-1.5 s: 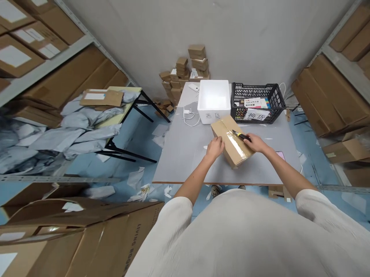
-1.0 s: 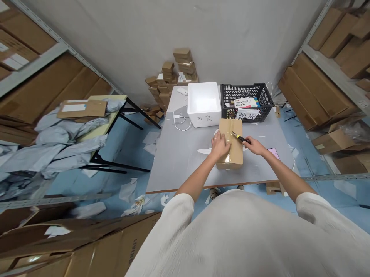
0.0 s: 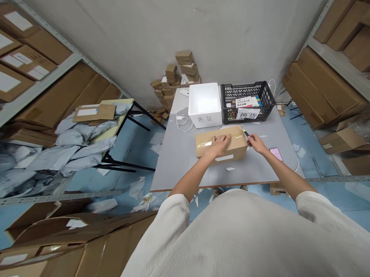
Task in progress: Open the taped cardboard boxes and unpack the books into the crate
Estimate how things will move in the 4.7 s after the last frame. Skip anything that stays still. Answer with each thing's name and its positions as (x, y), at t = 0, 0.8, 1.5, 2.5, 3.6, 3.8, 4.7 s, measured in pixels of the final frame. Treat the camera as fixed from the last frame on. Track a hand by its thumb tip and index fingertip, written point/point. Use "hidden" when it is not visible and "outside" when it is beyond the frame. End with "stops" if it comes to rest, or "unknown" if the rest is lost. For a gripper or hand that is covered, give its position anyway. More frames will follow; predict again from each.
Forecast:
black and yellow utility knife: (247, 135) (253, 144) (252, 149) (252, 149) (251, 148) (255, 144) (243, 143)
left hand: (224, 153)/(231, 136) (237, 159)/(238, 147) (236, 159)/(238, 147) (232, 146)/(235, 134) (233, 145)/(235, 137) (233, 145)/(235, 137) (209, 161)/(201, 144)
right hand: (247, 137)/(248, 138) (255, 147)/(257, 149) (253, 150)/(256, 153) (255, 153)/(250, 147) (253, 151)/(249, 146) (258, 149)/(254, 143) (243, 148)/(244, 143)

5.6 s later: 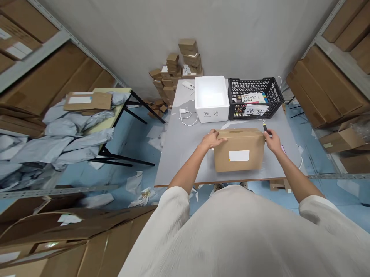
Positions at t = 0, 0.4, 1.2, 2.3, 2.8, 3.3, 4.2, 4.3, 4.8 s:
taped brown cardboard box: (239, 150) (238, 144) (237, 143) (241, 141) (240, 138) stops
black and yellow utility knife: (259, 135) (261, 132) (260, 145) (265, 132) (257, 127) (227, 132) (229, 131) (231, 131) (245, 132)
left hand: (227, 139)/(220, 137) (221, 140)/(216, 129) (223, 157)/(216, 145) (224, 146)/(223, 137) (226, 143)/(228, 137) stops

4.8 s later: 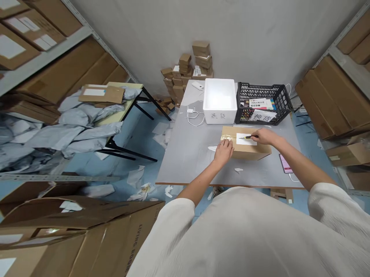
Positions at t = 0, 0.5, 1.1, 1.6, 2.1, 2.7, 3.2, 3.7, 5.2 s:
black and yellow utility knife: (251, 137) (264, 138) (282, 140) (281, 142) (278, 141) (272, 139) (278, 145) (282, 141) (282, 140)
left hand: (232, 148)/(233, 141) (234, 147)/(232, 140) (234, 145)/(236, 139) (254, 152)/(254, 139) (253, 153)/(254, 141) (252, 154)/(255, 140) (253, 153)/(255, 140) (255, 136)/(256, 131) (256, 139)/(258, 130)
right hand: (252, 138)/(253, 141) (265, 140)/(266, 141) (286, 141)/(284, 144) (285, 141)/(286, 146) (280, 142)/(281, 145) (276, 140)/(275, 141) (282, 147)/(283, 150) (286, 142)/(283, 144) (284, 144)/(282, 138)

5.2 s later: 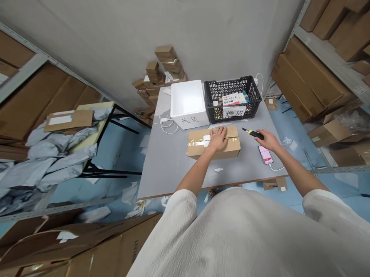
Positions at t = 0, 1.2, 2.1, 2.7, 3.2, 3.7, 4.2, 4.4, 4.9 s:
taped brown cardboard box: (214, 142) (212, 149) (204, 149) (204, 144) (203, 148) stops
black and yellow utility knife: (254, 134) (223, 139) (224, 130) (227, 132) (234, 137) (236, 140) (234, 141) (238, 143) (243, 145)
left hand: (227, 138)/(228, 128) (202, 149)/(200, 145) (219, 150)/(213, 138) (208, 155)/(213, 139) (220, 156)/(220, 143) (219, 157)/(219, 144) (218, 158)/(219, 144) (218, 158)/(219, 145) (218, 156)/(219, 141)
right hand: (255, 137)/(254, 132) (224, 142)/(225, 139) (220, 134)/(224, 133) (225, 134)/(229, 135) (234, 137)/(237, 142) (238, 142)/(239, 142) (235, 143)/(240, 145) (236, 144)/(240, 146) (238, 146)/(242, 146)

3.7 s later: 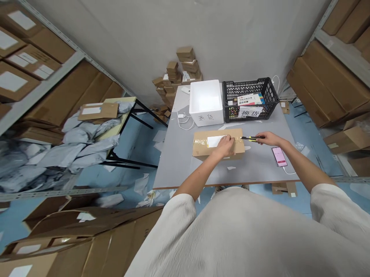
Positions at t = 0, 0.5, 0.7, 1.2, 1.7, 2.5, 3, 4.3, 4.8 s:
black and yellow utility knife: (252, 138) (250, 140) (254, 141) (259, 144) (251, 142) (250, 143) (252, 142) (261, 148) (259, 145)
left hand: (234, 155)/(235, 142) (234, 155)/(235, 142) (234, 155)/(235, 142) (234, 154)/(235, 139) (229, 139)/(231, 133) (231, 141)/(233, 128) (231, 140)/(233, 131) (226, 152)/(225, 140) (226, 152)/(224, 141)
right hand: (254, 141)/(254, 141) (252, 142)/(256, 144) (252, 143)/(256, 145) (255, 144)/(257, 146) (254, 144)/(251, 141) (253, 147)/(249, 141) (255, 145)/(252, 140) (260, 153)/(262, 151) (257, 149)/(260, 147)

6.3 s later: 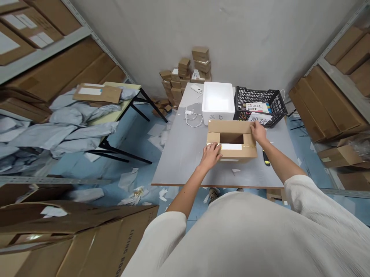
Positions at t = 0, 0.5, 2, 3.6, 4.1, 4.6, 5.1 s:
taped brown cardboard box: (231, 143) (232, 143) (230, 146) (233, 156) (233, 156) (237, 155) (235, 149)
left hand: (220, 154)/(222, 146) (220, 152)/(222, 140) (214, 161)/(206, 146) (217, 181)/(207, 159) (216, 181)/(207, 160) (221, 177)/(213, 163) (219, 168)/(213, 159)
right hand: (251, 126)/(253, 124) (246, 130)/(246, 130) (260, 135)/(260, 126) (228, 161)/(218, 158) (225, 160)/(217, 159) (221, 157)/(219, 158) (227, 148)/(226, 150)

